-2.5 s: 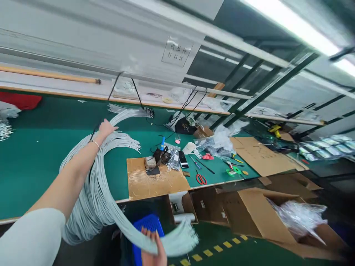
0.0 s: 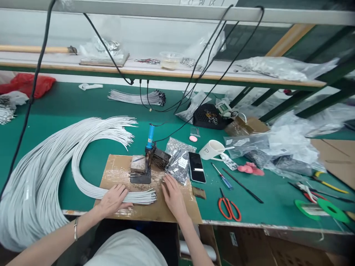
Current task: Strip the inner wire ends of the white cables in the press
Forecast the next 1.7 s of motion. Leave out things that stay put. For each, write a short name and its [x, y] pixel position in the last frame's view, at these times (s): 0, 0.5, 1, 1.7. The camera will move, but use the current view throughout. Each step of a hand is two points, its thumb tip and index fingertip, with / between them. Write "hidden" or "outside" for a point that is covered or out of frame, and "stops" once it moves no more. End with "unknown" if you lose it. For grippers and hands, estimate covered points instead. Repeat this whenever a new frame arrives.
small bundle of white cables: [78, 176] [85, 180] [82, 186] [108, 169]
left hand: [131, 200]/[127, 193] [135, 198]/[129, 192] [134, 203]/[127, 194] [134, 193]/[133, 187]
right hand: [162, 185]/[164, 178] [164, 187]/[162, 184] [167, 188]/[167, 187] [180, 182]/[178, 185]

